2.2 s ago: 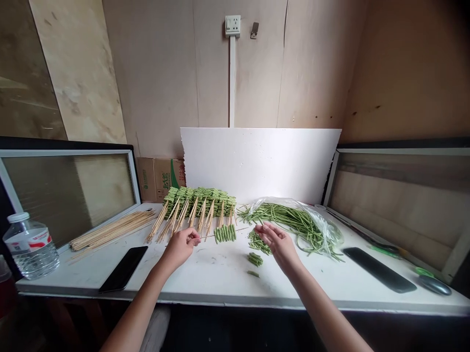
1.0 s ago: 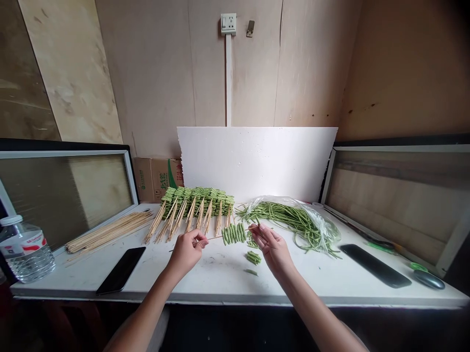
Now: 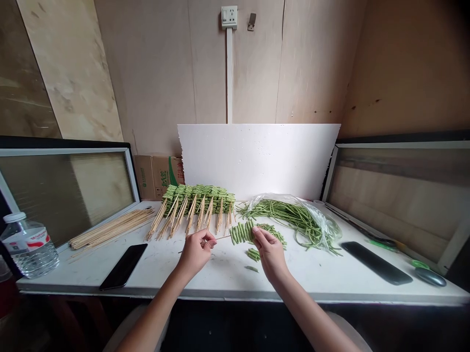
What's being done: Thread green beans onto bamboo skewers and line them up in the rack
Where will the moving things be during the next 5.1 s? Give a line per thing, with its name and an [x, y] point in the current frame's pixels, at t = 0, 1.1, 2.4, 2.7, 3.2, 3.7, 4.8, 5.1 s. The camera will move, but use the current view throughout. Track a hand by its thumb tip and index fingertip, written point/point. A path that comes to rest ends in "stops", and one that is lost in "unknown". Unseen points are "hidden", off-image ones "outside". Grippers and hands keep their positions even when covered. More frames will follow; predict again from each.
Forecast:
bamboo skewer loaded with green beans: [232, 236] [229, 233] [230, 234] [232, 236] [234, 232] [226, 226] [232, 233] [232, 234]
cut green bean piece: [252, 269] [265, 221] [262, 221] [261, 223] [257, 225] hidden hidden hidden
cut green bean piece: hidden hidden hidden hidden hidden [256, 252] [266, 218] [264, 220]
right hand: [254, 228]/[253, 227] [267, 219]/[262, 220] [264, 222]/[261, 222] [263, 223]/[260, 223] [261, 224]/[258, 222] [252, 251]/[256, 252] [269, 219]/[264, 220] [268, 221]/[263, 221]

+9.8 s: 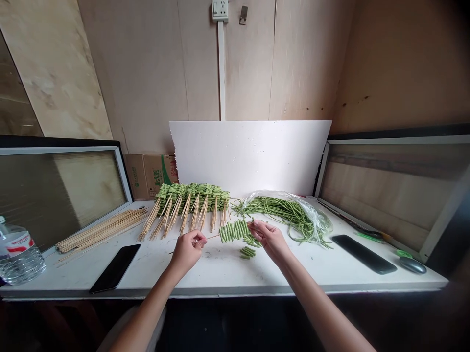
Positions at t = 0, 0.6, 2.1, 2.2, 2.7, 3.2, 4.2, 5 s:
cut green bean piece: hidden hidden hidden [247, 249] [257, 221] [255, 223] [250, 228] hidden

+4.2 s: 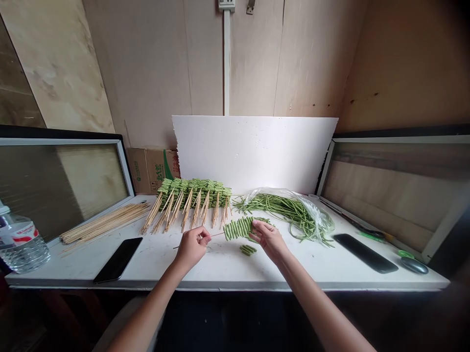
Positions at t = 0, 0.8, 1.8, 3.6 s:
bamboo skewer loaded with green beans: [227, 232] [225, 228] [228, 213] hidden
left hand: [208, 237]/[208, 240] [208, 234]/[208, 238] [200, 230]/[198, 235] unknown
right hand: [256, 221]/[254, 222] [252, 222]/[250, 224] [261, 213]/[258, 214] [264, 241]/[259, 239]

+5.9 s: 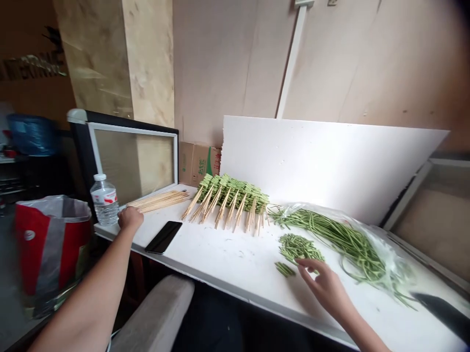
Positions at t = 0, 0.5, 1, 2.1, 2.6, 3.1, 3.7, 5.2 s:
thin bamboo skewer: hidden [210, 172] [258, 225] [274, 242] [272, 243] [275, 245] [277, 244] [278, 241]
cut green bean piece: hidden [289, 269] [331, 242] [341, 241] [339, 242] [342, 245] [339, 246] [352, 246]
right hand: [297, 266]/[294, 263] [294, 271]/[293, 273] [335, 243]/[324, 240] [348, 245]/[338, 240] [345, 244]/[334, 241] [346, 245]/[336, 243] [344, 246]/[335, 243] [355, 248]/[347, 244]

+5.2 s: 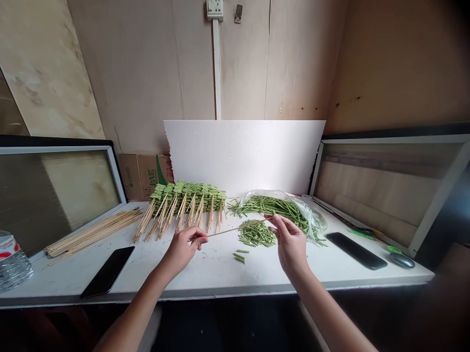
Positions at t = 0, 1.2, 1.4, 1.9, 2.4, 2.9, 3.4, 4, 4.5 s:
thin bamboo skewer: [226, 231] [237, 238] [224, 231] [220, 228] [223, 230] [223, 230] [223, 231] [224, 231] [228, 231]
cut green bean piece: [273, 216] [247, 233] [244, 223] [234, 222] [236, 226] [235, 224] [235, 226] [237, 227] [242, 227]
cut green bean piece: [242, 251] [242, 251] [242, 251] [244, 248] [266, 216] [267, 214] [265, 215] [265, 217] [271, 219]
left hand: [207, 236]/[205, 241] [215, 247]/[215, 259] [210, 238]/[210, 250] [199, 235]/[201, 242] [200, 238]/[203, 244] [200, 237]/[203, 244] [199, 238]/[203, 245] [199, 238]/[203, 244] [203, 239]/[208, 244]
right hand: [274, 217]/[272, 216] [249, 233]/[248, 233] [248, 232]/[245, 224] [246, 244]/[244, 247] [268, 217]/[263, 219] [269, 217]/[262, 219] [268, 218]/[262, 219] [267, 219]/[263, 219] [272, 217]/[268, 218]

